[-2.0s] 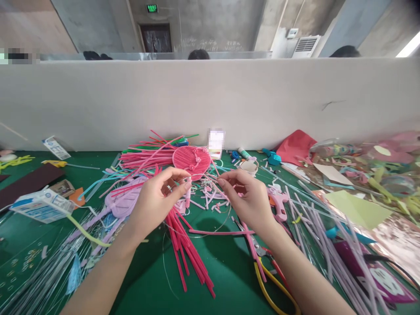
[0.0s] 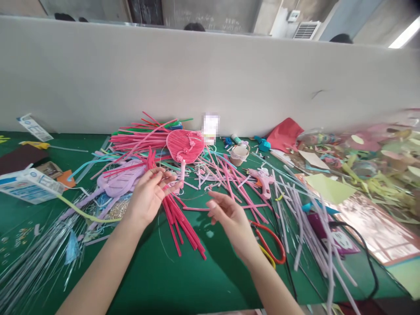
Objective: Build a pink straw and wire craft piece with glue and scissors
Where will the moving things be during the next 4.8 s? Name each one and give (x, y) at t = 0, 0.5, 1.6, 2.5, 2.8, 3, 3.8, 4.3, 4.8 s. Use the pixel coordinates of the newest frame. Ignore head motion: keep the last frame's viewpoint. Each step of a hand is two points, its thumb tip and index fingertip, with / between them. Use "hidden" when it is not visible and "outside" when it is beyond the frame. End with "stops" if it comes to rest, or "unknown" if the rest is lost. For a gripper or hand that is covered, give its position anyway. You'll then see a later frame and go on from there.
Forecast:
thin wire loop: (182, 181) (194, 201) (187, 197) (199, 198) (200, 197) (200, 197) (200, 197) (200, 198) (183, 198)
pink hot glue gun: (262, 179) (262, 179) (266, 178) (232, 181) (232, 182) (232, 181) (234, 181) (232, 182) (235, 177)
left hand: (164, 173)/(163, 172) (182, 188)/(182, 172) (192, 200)/(196, 199) (196, 201)/(197, 201) (196, 201)/(197, 201) (196, 201)/(197, 201) (196, 202)/(197, 202) (196, 202)/(197, 202) (194, 196)/(196, 195)
right hand: (207, 197)/(207, 191) (210, 193)/(207, 196) (263, 180)/(267, 182) (236, 191)/(240, 186) (236, 191)/(240, 186) (236, 192)/(239, 186) (237, 191)/(240, 186) (236, 191)/(240, 187) (230, 189)/(236, 197)

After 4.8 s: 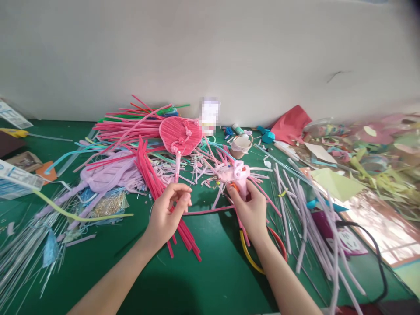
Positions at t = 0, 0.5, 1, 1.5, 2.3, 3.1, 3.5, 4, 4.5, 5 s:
left hand: (187, 195)/(190, 193) (194, 200)/(197, 198) (195, 200)/(197, 199) (196, 201)/(198, 200) (195, 201)/(197, 200) (198, 203)/(200, 202) (197, 202)/(198, 202) (196, 202)/(198, 200) (197, 202)/(199, 201) (199, 203)/(201, 203)
right hand: (229, 186)/(236, 195) (229, 186)/(233, 193) (230, 185)/(236, 195) (230, 185)/(236, 194) (232, 185)/(240, 196) (233, 184)/(244, 197) (233, 185)/(244, 197) (230, 186)/(240, 197) stops

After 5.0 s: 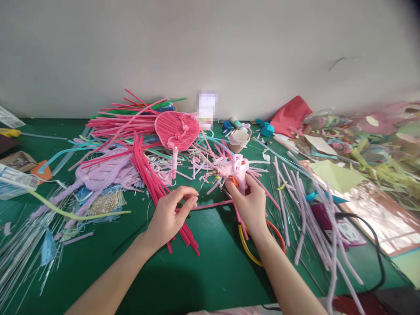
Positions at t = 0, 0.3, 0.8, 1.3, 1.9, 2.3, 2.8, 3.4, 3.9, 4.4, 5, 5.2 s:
thin wire loop: (174, 196) (175, 197) (174, 196) (175, 198) (174, 182) (174, 181) (175, 182) (174, 182) (172, 199) (174, 201) (171, 196) (171, 196)
pink hot glue gun: (236, 167) (238, 166) (231, 170) (237, 168) (243, 174) (224, 184) (229, 183) (239, 185) (225, 179) (232, 174) (229, 176) (233, 175)
left hand: (196, 199)/(197, 199) (196, 200)/(197, 199) (194, 199)/(196, 197) (197, 201)/(199, 202) (182, 189)/(181, 188) (182, 190)/(182, 192) (184, 192)/(184, 194) (184, 192)/(184, 196) (191, 197)/(189, 201) (196, 204)/(196, 208) (190, 197)/(190, 199) (190, 196)/(191, 199)
right hand: (228, 180)/(237, 190) (230, 179)/(241, 191) (225, 183)/(235, 192) (231, 181)/(239, 190) (233, 184)/(239, 181) (218, 192)/(221, 191) (221, 190)/(227, 188) (226, 190)/(232, 186) (220, 190)/(224, 197) (228, 182)/(232, 192) (220, 188)/(233, 197) (223, 185)/(235, 197)

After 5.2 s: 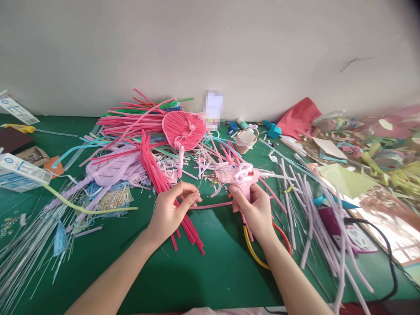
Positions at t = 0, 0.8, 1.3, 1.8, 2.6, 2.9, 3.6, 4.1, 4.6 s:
thin wire loop: (178, 194) (180, 196) (179, 193) (177, 193) (176, 194) (174, 183) (168, 167) (169, 163) (177, 157)
pink hot glue gun: (240, 175) (244, 173) (260, 163) (272, 161) (240, 168) (256, 167) (245, 179) (246, 184) (244, 187)
left hand: (198, 194)/(198, 197) (200, 196)/(200, 200) (198, 195)/(198, 199) (193, 195)/(196, 198) (195, 197)/(195, 203) (187, 192)/(192, 195) (187, 191)/(193, 192) (188, 193)/(193, 193) (191, 195)/(195, 195)
right hand: (230, 185)/(241, 198) (235, 184)/(241, 192) (241, 178)/(254, 185) (257, 170)/(261, 181) (232, 180)/(236, 189) (240, 183)/(260, 197) (234, 191)/(253, 195) (235, 193)/(254, 193) (238, 195)/(255, 200)

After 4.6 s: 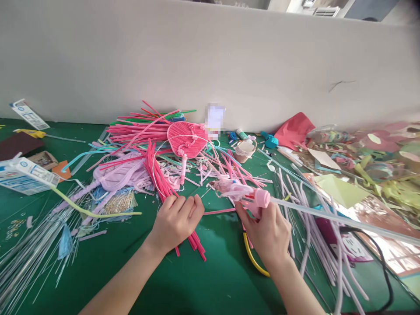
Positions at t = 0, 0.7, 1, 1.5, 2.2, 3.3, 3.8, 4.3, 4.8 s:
thin wire loop: (182, 164) (186, 168) (184, 169) (178, 190) (176, 188) (174, 171) (178, 185) stops
pink hot glue gun: (244, 194) (241, 197) (266, 190) (235, 188) (241, 187) (249, 189) (252, 194) (233, 192) (235, 192)
left hand: (195, 201)/(198, 201) (195, 202)/(199, 202) (194, 200)/(200, 202) (190, 196)/(192, 199) (187, 195)/(189, 196) (185, 198)/(194, 200) (173, 186)/(174, 187) stops
right hand: (239, 202)/(255, 207) (239, 204)/(249, 201) (248, 196)/(263, 207) (219, 201)/(229, 212) (226, 200)/(234, 212) (232, 201)/(246, 217) (231, 205)/(241, 219) (218, 204)/(224, 217) (222, 201)/(231, 214)

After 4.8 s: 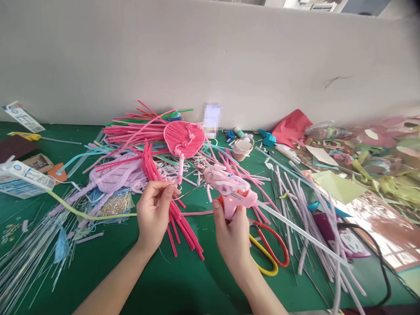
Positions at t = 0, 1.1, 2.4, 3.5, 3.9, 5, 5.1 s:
thin wire loop: (176, 186) (175, 186) (174, 176) (178, 168) (174, 171) (171, 158) (170, 158)
pink hot glue gun: (232, 191) (244, 189) (263, 188) (239, 198) (261, 187) (239, 198) (240, 198)
left hand: (172, 187)/(172, 189) (172, 188)/(172, 188) (152, 172)/(158, 176) (167, 177)/(173, 180) (158, 176)/(166, 177) (155, 173)/(164, 178) (156, 173)/(164, 178)
right hand: (218, 200)/(228, 213) (232, 204)/(238, 209) (242, 200)/(260, 218) (229, 205)/(243, 222) (243, 196)/(259, 214) (227, 207)/(234, 221) (227, 207)/(233, 217)

